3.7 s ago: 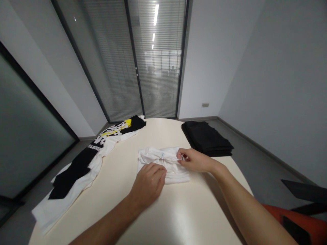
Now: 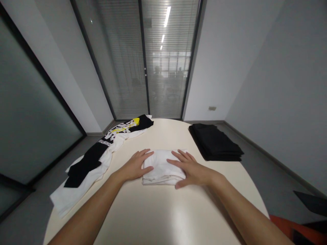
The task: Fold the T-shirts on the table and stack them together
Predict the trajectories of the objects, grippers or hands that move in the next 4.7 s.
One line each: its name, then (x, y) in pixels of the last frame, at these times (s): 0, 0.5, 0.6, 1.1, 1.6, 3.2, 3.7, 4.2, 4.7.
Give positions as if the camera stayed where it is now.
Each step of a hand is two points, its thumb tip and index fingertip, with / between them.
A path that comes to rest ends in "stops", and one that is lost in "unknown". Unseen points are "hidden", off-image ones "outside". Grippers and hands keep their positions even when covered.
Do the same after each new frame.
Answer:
white T-shirt: (165, 167) (169, 167) (169, 166) (176, 170) (176, 170) (212, 137) (218, 132) (216, 136) (216, 136)
left hand: (152, 168)/(154, 153) (156, 166)/(159, 160) (158, 173)/(164, 159) (165, 180)/(171, 164) (167, 183)/(171, 163) (160, 165)/(159, 156) (160, 166)/(159, 157) (126, 148)/(120, 143) (117, 143)/(111, 133)
right hand: (177, 188)/(169, 159) (186, 154)/(181, 150) (180, 156)/(178, 149) (183, 158)/(186, 153) (184, 155)/(187, 156) (211, 126)/(215, 125) (198, 143)/(202, 132) (178, 144)/(179, 140) (178, 149)/(178, 147)

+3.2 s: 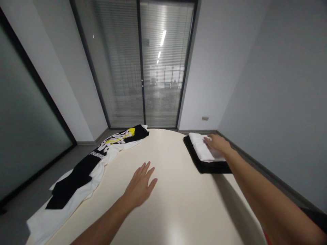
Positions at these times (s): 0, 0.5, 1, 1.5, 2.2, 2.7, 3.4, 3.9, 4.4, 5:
white T-shirt: (205, 149) (210, 145) (208, 149) stops
black T-shirt with white and yellow print: (97, 154) (97, 154) (97, 154) (94, 154) (134, 162) (151, 195) (152, 196) (153, 196) (160, 198) (166, 201)
left hand: (155, 180)/(154, 169) (155, 181)/(154, 170) (120, 161)/(114, 155) (111, 156)/(105, 145) (138, 170)/(141, 165) (156, 179)/(158, 181) (152, 180)/(157, 167) (153, 180)/(158, 176) (155, 188)/(160, 172) (152, 174)/(154, 168)
right hand: (204, 138)/(208, 137) (192, 155)/(195, 144) (173, 156)/(174, 152) (173, 162)/(173, 160) (172, 164)/(171, 161) (163, 168)/(162, 163) (164, 165)/(162, 158) (167, 161)/(166, 164) (179, 153)/(177, 154) (169, 165)/(171, 165)

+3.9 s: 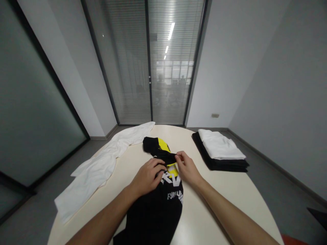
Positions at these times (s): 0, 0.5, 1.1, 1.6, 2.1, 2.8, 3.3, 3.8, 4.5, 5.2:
black T-shirt with white and yellow print: (162, 189) (169, 191) (175, 194) (172, 202) (173, 203) (173, 199) (173, 200) (165, 196) (152, 186) (151, 176)
left hand: (163, 173)/(168, 170) (164, 181)/(169, 166) (161, 168)/(163, 162) (156, 160)/(155, 155) (161, 167)/(154, 149) (141, 148)/(137, 145) (164, 174)/(162, 162) (153, 165)/(155, 165) (147, 163)/(146, 149) (138, 159)/(135, 142)
right hand: (176, 156)/(175, 159) (188, 149)/(186, 150) (178, 160)/(179, 160) (178, 157)/(177, 155) (183, 159)/(180, 154) (191, 151)/(190, 146) (182, 165)/(185, 150) (192, 157)/(186, 150) (174, 170)/(172, 169) (180, 164)/(173, 158)

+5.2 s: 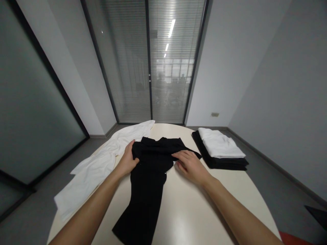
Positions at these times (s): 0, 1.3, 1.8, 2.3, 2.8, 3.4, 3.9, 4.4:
left hand: (137, 157)/(135, 140) (151, 163)/(151, 155) (151, 168)/(160, 165) (157, 172)/(162, 161) (174, 195)/(170, 180) (164, 176)/(166, 175) (156, 162)/(162, 159) (156, 162)/(163, 160)
right hand: (180, 162)/(173, 156) (182, 163)/(176, 160) (185, 166)/(180, 164) (178, 165)/(178, 164) (182, 165)/(181, 165) (181, 167)/(177, 165) (181, 164)/(182, 163) (179, 166)/(177, 160)

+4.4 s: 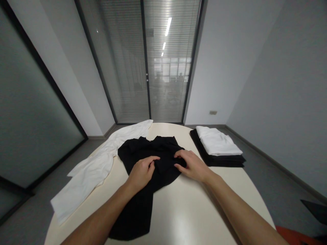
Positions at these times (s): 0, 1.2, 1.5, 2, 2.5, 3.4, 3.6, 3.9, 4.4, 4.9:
black T-shirt with white and yellow print: (155, 174) (158, 177) (165, 185) (166, 190) (165, 190) (162, 190) (163, 190) (163, 191) (163, 181) (164, 177)
left hand: (153, 162)/(161, 159) (166, 207)/(170, 196) (172, 211)/(182, 210) (160, 189)/(163, 187) (167, 223)/(169, 220) (141, 156)/(139, 154) (140, 157)/(138, 146) (140, 158)/(143, 156) (142, 141)/(141, 130) (148, 147)/(146, 139)
right hand: (177, 165)/(175, 159) (193, 175)/(186, 169) (180, 166)/(182, 167) (182, 179)/(174, 161) (191, 210)/(191, 203) (177, 159)/(180, 164) (180, 156)/(183, 150) (180, 158)/(182, 154) (184, 136)/(186, 133) (175, 144)/(181, 134)

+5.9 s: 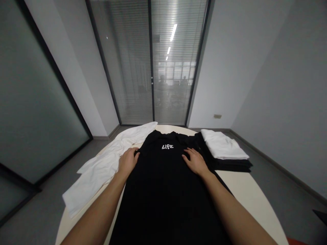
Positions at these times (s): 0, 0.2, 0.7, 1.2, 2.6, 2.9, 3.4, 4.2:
left hand: (137, 153)/(138, 150) (132, 149)/(132, 149) (139, 152)/(137, 147) (141, 154)/(139, 146) (152, 154)/(154, 150) (148, 151)/(146, 143) (145, 148)/(140, 140) (155, 152)/(155, 148)
right hand: (183, 155)/(184, 151) (183, 156)/(184, 151) (180, 157)/(182, 150) (151, 243)/(134, 209) (180, 152)/(180, 139) (182, 141)/(182, 136) (184, 136)/(184, 134) (170, 138)/(171, 136)

